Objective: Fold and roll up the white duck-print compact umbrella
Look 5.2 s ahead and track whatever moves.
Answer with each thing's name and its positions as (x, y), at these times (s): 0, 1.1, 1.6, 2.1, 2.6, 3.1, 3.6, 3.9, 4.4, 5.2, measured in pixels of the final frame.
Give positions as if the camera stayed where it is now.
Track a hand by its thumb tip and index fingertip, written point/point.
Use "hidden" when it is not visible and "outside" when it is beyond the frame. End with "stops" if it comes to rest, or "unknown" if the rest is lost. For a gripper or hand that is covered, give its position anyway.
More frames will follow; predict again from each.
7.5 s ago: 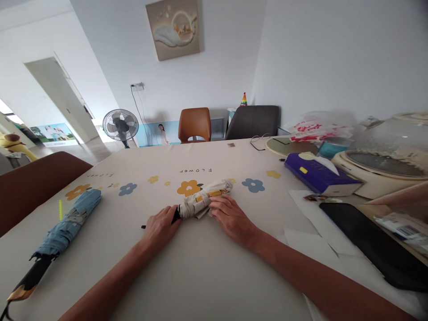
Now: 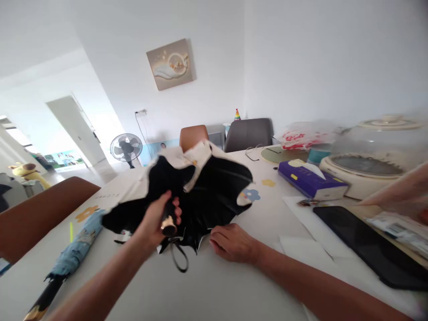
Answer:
white duck-print compact umbrella: (184, 187) (194, 204) (194, 205) (194, 204) (192, 202) (194, 203) (194, 203) (195, 203) (192, 198) (192, 201)
left hand: (175, 194)/(178, 203) (204, 218)/(207, 218) (206, 219)/(205, 219) (203, 217)/(206, 222) (195, 211)/(205, 229) (196, 212)/(203, 229) (196, 212)/(203, 228) (196, 214)/(204, 229) (196, 212)/(204, 229) (196, 214)/(202, 225)
right hand: (214, 241)/(214, 243) (215, 226)/(206, 215) (220, 213)/(217, 200) (229, 203)/(223, 203) (242, 187)/(240, 182) (239, 188)/(239, 188) (229, 183)/(229, 180) (216, 181)/(218, 178) (200, 156)/(205, 158) (195, 159)/(198, 160)

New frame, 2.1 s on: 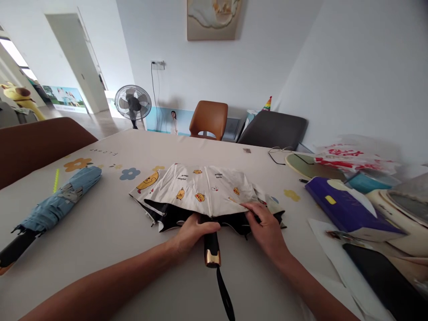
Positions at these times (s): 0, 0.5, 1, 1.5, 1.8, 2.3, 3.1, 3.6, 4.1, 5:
white duck-print compact umbrella: (206, 196) (206, 194) (206, 195) (205, 194) (206, 194) (207, 189) (205, 192) (201, 191) (193, 200) (200, 192)
left hand: (219, 220)/(218, 224) (207, 207)/(215, 230) (208, 208)/(211, 229) (208, 208)/(212, 228) (207, 209)/(212, 228) (208, 207)/(212, 228) (207, 210)/(211, 223) (206, 211)/(209, 221) (206, 209)/(207, 222) (205, 211)/(204, 222)
right hand: (251, 209)/(241, 205) (281, 199)/(279, 190) (270, 196)/(267, 195) (256, 185)/(256, 180) (238, 175)/(239, 172) (234, 140)/(239, 144) (225, 141)/(226, 143) (219, 196)/(210, 190) (174, 170)/(179, 161) (217, 213)/(211, 210)

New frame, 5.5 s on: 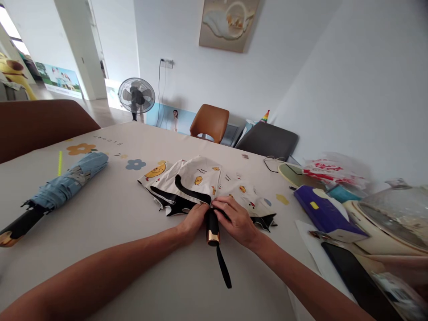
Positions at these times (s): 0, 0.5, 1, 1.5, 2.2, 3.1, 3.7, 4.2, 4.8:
left hand: (210, 206)/(208, 211) (213, 198)/(219, 208) (212, 196)/(215, 217) stops
right hand: (218, 211)/(211, 204) (222, 212)/(209, 206) (224, 214)/(211, 209) (173, 179)/(178, 177) (185, 171)/(185, 170) (250, 177)/(249, 179) (257, 175)/(255, 174) (270, 200)/(265, 201) (268, 210)/(261, 205)

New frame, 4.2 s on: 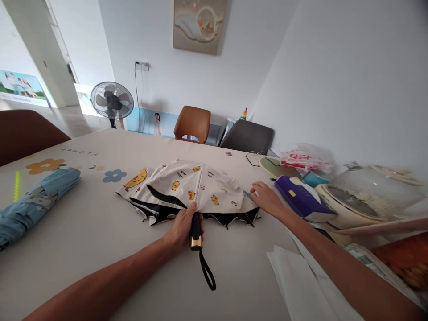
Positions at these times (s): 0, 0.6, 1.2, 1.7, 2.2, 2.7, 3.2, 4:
right hand: (253, 194)/(249, 195) (252, 203)/(245, 200) (249, 165)/(244, 168) (213, 201)/(212, 207) (213, 214)/(213, 220) (206, 198)/(205, 203) (216, 196)/(216, 201) (227, 222)/(228, 224)

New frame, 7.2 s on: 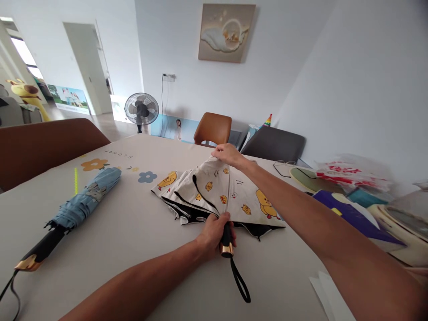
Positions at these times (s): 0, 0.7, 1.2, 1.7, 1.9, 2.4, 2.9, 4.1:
white duck-print compact umbrella: (221, 194) (212, 197) (218, 195) (217, 197) (216, 200) (238, 212) (240, 214) (232, 202)
left hand: (227, 213)/(231, 224) (226, 211)/(231, 222) (231, 210)/(232, 222) (225, 209)/(228, 220) (230, 213)/(232, 225) (244, 225)/(246, 244) (251, 236)/(246, 244) (237, 221)/(236, 229)
right hand: (211, 154)/(215, 158) (192, 162)/(192, 164) (179, 197)/(184, 192) (177, 202)/(179, 203) (204, 184)/(203, 185) (246, 218)/(230, 207) (240, 219)/(226, 215) (295, 221)/(289, 221)

